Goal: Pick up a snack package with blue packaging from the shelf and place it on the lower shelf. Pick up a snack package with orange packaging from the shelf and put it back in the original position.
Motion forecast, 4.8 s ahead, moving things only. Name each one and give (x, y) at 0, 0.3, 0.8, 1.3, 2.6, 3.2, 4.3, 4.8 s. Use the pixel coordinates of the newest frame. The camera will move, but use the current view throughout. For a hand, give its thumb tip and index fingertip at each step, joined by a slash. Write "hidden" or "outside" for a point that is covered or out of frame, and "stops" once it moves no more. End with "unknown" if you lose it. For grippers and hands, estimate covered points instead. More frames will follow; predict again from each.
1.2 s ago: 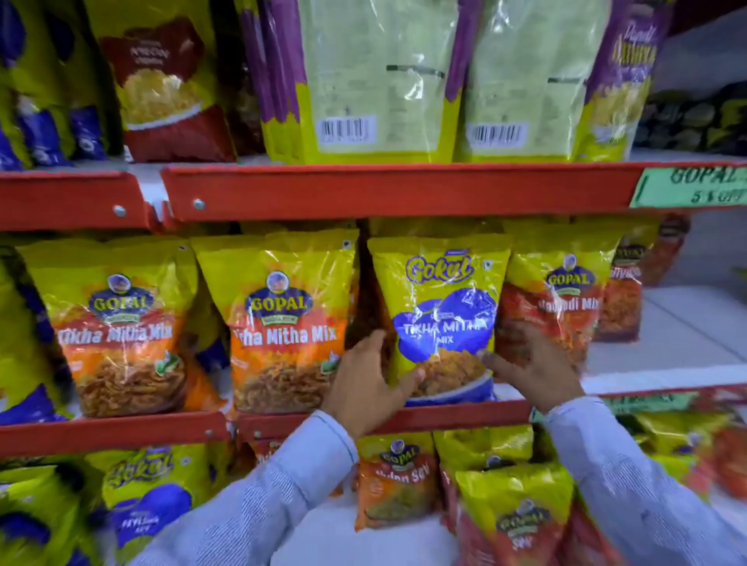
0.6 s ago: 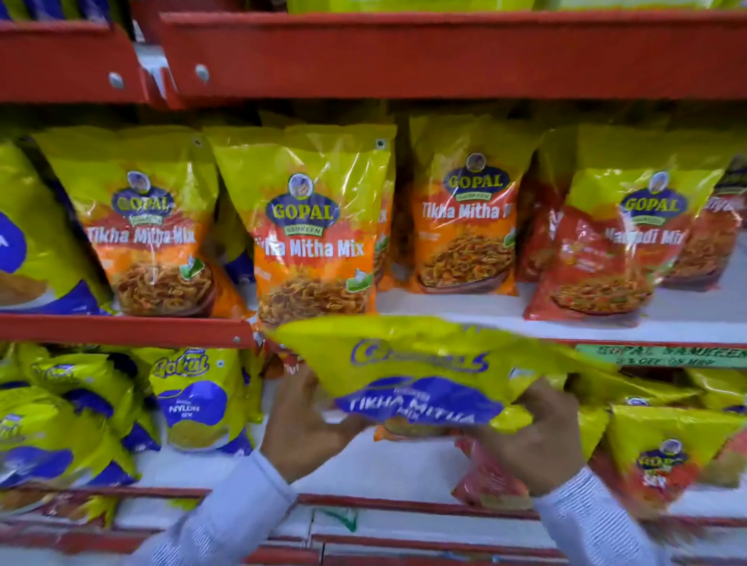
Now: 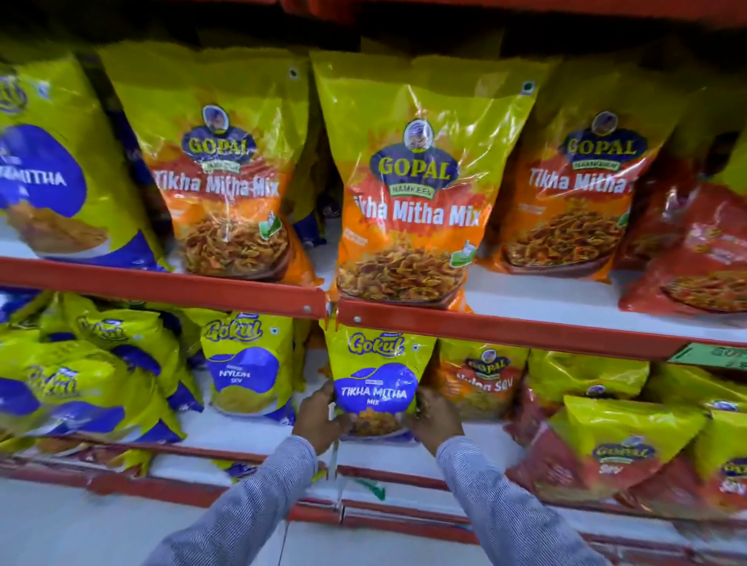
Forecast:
yellow and orange Gopal Tikha Mitha Mix packet: (217, 173) (217, 173) (217, 173) (208, 172) (613, 210) (619, 226) (608, 218) (608, 218)
left hand: (356, 420)/(357, 387) (341, 411)/(323, 346) (211, 267)/(156, 207) (202, 266)/(172, 212) (587, 297)/(560, 246) (604, 132)/(629, 85) (556, 290)/(556, 211) (345, 422)/(322, 398)
right hand: (397, 420)/(402, 399) (416, 385)/(421, 353) (254, 262)/(297, 205) (235, 270)/(250, 200) (666, 278)/(644, 244) outside (604, 282)/(659, 206) (400, 436)/(405, 401)

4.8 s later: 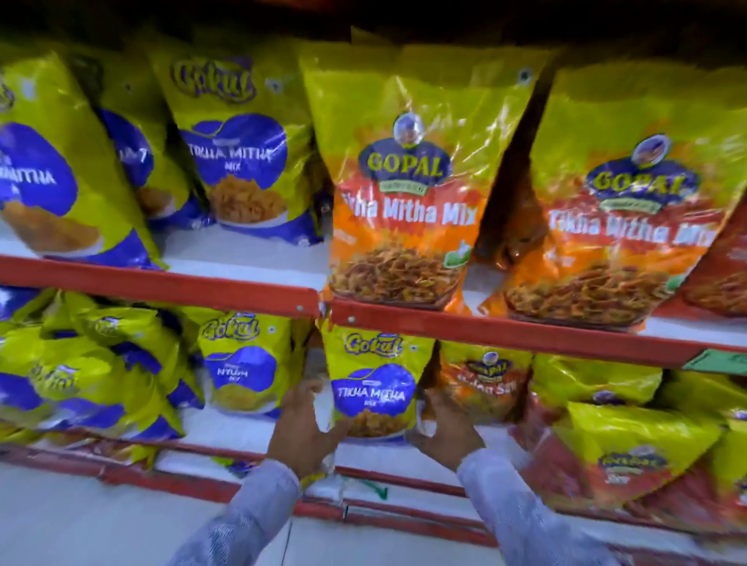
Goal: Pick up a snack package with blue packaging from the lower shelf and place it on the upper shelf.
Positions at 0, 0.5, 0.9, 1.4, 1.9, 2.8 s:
yellow and blue Gokul Tikha Mitha Mix packet: (373, 385) (380, 376) (365, 405) (288, 261) (184, 148) (212, 159)
left hand: (350, 413)/(327, 387) (358, 424)/(347, 376) (329, 469)/(312, 403) (246, 381)/(217, 297) (164, 232)/(128, 163) (131, 50)/(159, 15)
right hand: (407, 428)/(413, 391) (409, 425)/(413, 381) (395, 475)/(403, 420) (355, 366)/(369, 282) (215, 222)/(252, 145) (295, 121)/(273, 79)

